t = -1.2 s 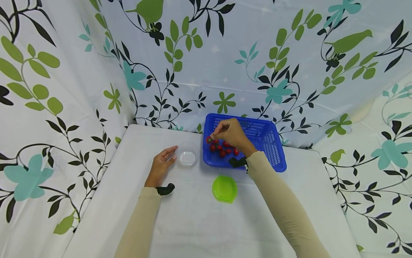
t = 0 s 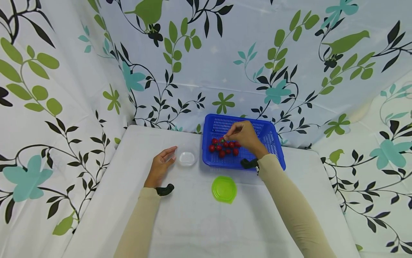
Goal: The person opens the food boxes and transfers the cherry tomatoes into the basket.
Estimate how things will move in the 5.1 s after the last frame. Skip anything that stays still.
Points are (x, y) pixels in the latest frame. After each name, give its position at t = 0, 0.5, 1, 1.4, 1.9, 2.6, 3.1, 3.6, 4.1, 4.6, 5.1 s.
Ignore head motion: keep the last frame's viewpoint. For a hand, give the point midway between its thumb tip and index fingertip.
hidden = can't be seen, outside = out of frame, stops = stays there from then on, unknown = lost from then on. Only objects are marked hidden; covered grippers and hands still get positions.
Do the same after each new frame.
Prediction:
red cherry tomato: (222, 140) (228, 140) (233, 140) (238, 140) (242, 141) (243, 143) (244, 145) (244, 146) (242, 149) stops
right hand: (223, 138) (229, 137) (235, 136) (238, 136) (242, 136) (243, 139) (244, 141) (243, 142) (242, 145) stops

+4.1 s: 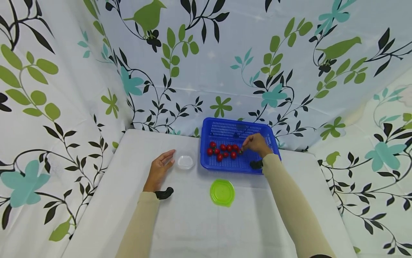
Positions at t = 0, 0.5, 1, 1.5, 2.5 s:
right hand: (240, 147) (239, 149) (238, 149) (238, 145) (233, 137)

